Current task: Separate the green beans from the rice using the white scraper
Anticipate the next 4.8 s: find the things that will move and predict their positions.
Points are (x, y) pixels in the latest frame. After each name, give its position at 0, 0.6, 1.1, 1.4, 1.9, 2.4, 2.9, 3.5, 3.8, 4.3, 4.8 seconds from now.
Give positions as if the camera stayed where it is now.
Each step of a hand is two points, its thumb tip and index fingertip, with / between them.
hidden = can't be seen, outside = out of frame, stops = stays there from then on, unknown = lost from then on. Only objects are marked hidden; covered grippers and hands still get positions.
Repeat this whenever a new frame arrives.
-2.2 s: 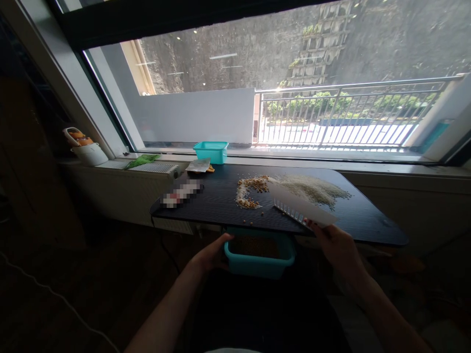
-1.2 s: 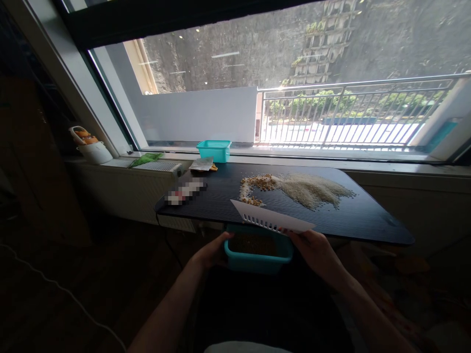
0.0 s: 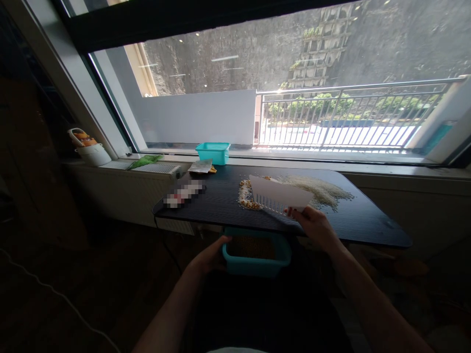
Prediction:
white slotted scraper: (278, 194) (277, 199) (276, 204) (279, 206) (281, 217) (242, 210) (271, 197) (262, 202) (249, 205) (282, 199) (283, 202)
teal plastic bin with beans: (256, 254) (257, 254) (257, 253) (256, 253) (256, 253) (244, 251) (252, 251) (251, 252) (241, 249) (254, 253) (256, 253)
left hand: (230, 236)/(236, 241) (230, 236)/(236, 241) (230, 236)/(236, 242) (230, 235)/(236, 242) (230, 236)/(235, 241) (219, 236)/(226, 241) (228, 235)/(233, 240) (226, 235)/(232, 240) (217, 232)/(225, 240) (228, 234)/(234, 242) (230, 236)/(235, 241)
right hand: (290, 210)/(288, 212) (289, 214)/(287, 215) (289, 219)/(286, 219) (292, 221)/(289, 220) (297, 234)/(290, 228) (259, 220)/(254, 218) (285, 212)/(282, 213) (276, 214)/(272, 213) (264, 215)/(259, 212) (292, 217)/(288, 214) (294, 219)/(291, 217)

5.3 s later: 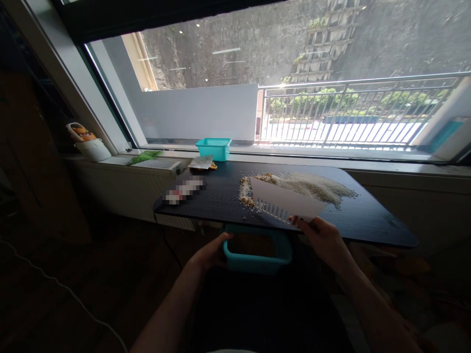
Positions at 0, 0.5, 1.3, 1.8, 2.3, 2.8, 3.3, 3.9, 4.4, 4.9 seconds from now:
white slotted scraper: (283, 201) (252, 217) (279, 192) (280, 193) (278, 194) (274, 194) (272, 195) (275, 199) (268, 195) (250, 209)
teal plastic bin with beans: (258, 251) (242, 249) (258, 250) (257, 249) (257, 250) (257, 250) (253, 250) (251, 249) (249, 249) (242, 246)
left hand: (232, 233)/(237, 237) (215, 232)/(223, 241) (232, 232)/(236, 238) (231, 233)/(236, 238) (231, 232)/(236, 238) (231, 232)/(237, 239) (227, 231)/(233, 238) (226, 231)/(232, 237) (223, 231)/(230, 237) (217, 228)/(225, 238)
right hand: (296, 219)/(292, 217) (268, 229)/(262, 226) (291, 208)/(288, 210) (290, 209)/(287, 211) (289, 210)/(287, 213) (285, 209)/(284, 211) (285, 210)/(283, 212) (287, 214)/(284, 215) (280, 211)/(277, 211) (269, 217)/(264, 214)

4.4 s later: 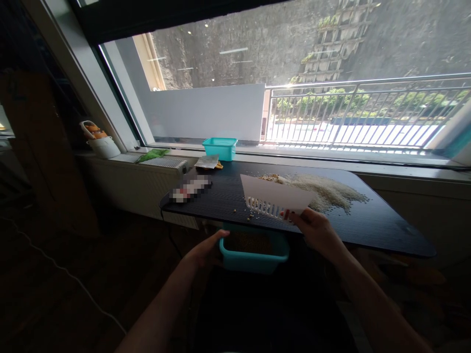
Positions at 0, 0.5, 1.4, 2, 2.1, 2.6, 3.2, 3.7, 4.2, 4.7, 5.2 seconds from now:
white slotted scraper: (274, 196) (257, 210) (278, 197) (276, 194) (276, 196) (278, 196) (270, 196) (258, 203) (273, 205) (303, 200) (289, 193)
right hand: (287, 213)/(284, 213) (276, 219)/(270, 215) (292, 210)/(289, 211) (290, 208)/(288, 211) (291, 210)/(287, 211) (291, 212)/(289, 215) (285, 210)/(282, 211) (271, 217)/(267, 215) (282, 223)/(277, 221) (309, 216)/(307, 220) (295, 207)/(292, 208)

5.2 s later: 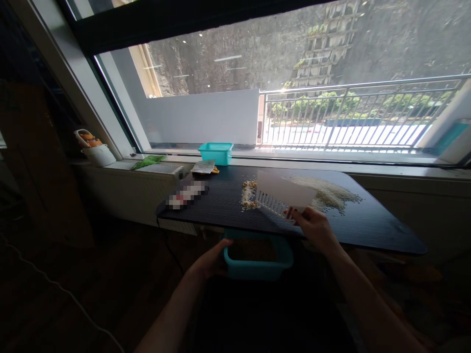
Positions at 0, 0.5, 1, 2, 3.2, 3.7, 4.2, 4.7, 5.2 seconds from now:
white slotted scraper: (283, 196) (285, 194) (285, 197) (275, 201) (279, 193) (212, 213) (286, 191) (278, 194) (276, 195)
teal plastic bin with beans: (258, 257) (258, 256) (258, 256) (258, 256) (248, 254) (212, 251) (256, 253) stops
left hand: (231, 239)/(237, 245) (231, 239)/(237, 244) (231, 238)/(237, 244) (230, 239)/(237, 245) (220, 238)/(228, 245) (188, 240)/(197, 247) (229, 237)/(235, 242) stops
right hand: (289, 209)/(287, 211) (290, 210)/(288, 210) (295, 214)/(292, 214) (287, 217)/(283, 217) (290, 208)/(287, 208) (228, 219)/(226, 220) (292, 202)/(291, 203) (286, 204)/(284, 206) (286, 208)/(284, 209)

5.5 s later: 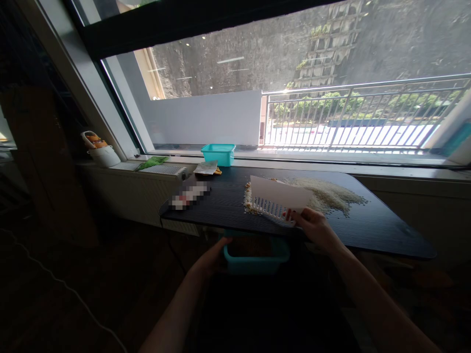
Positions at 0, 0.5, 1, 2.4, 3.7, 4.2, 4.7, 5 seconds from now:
white slotted scraper: (278, 199) (275, 202) (271, 200) (239, 211) (269, 205) (271, 206) (286, 200) (302, 191)
teal plastic bin with beans: (256, 254) (256, 254) (254, 253) (231, 254) (256, 257) (253, 256) (258, 256) (262, 256)
left hand: (230, 237)/(236, 242) (230, 237)/(235, 242) (228, 236)/(235, 243) (204, 237)/(214, 247) (229, 239)/(235, 247) (227, 239)/(234, 245) (232, 238)/(237, 246) (236, 237)/(242, 245)
right hand: (289, 211)/(287, 213) (288, 215)/(286, 217) (285, 212)/(284, 216) (254, 221)/(251, 220) (282, 218)/(280, 221) (281, 223)/(278, 223) (291, 214)/(288, 218) (307, 208)/(304, 210)

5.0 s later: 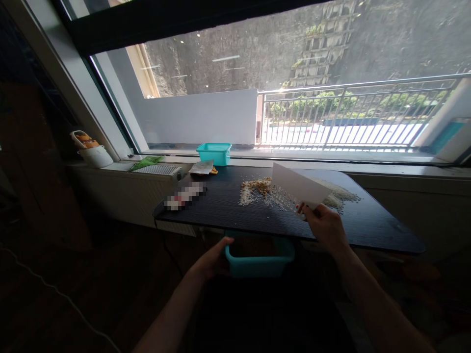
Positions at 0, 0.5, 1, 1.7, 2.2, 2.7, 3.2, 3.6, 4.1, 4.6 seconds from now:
white slotted scraper: (297, 190) (284, 188) (264, 199) (264, 206) (270, 199) (256, 210) (266, 197) (298, 195) (266, 193) (256, 204)
teal plastic bin with beans: (259, 256) (260, 255) (251, 256) (248, 256) (255, 257) (247, 257) (256, 257) stops
left hand: (232, 237)/(238, 245) (233, 237)/(239, 243) (223, 238)/(231, 244) (220, 240)/(229, 246) (228, 239)/(234, 245) (220, 239)/(228, 247) (229, 241)/(235, 246) stops
right hand: (303, 207)/(300, 208) (295, 203)/(293, 207) (277, 213)/(272, 214) (276, 221)/(272, 222) (278, 214)/(275, 218) (271, 224)/(266, 225) (270, 212)/(267, 216) (298, 212)/(295, 216) (277, 206)/(276, 211) (271, 214)/(269, 216)

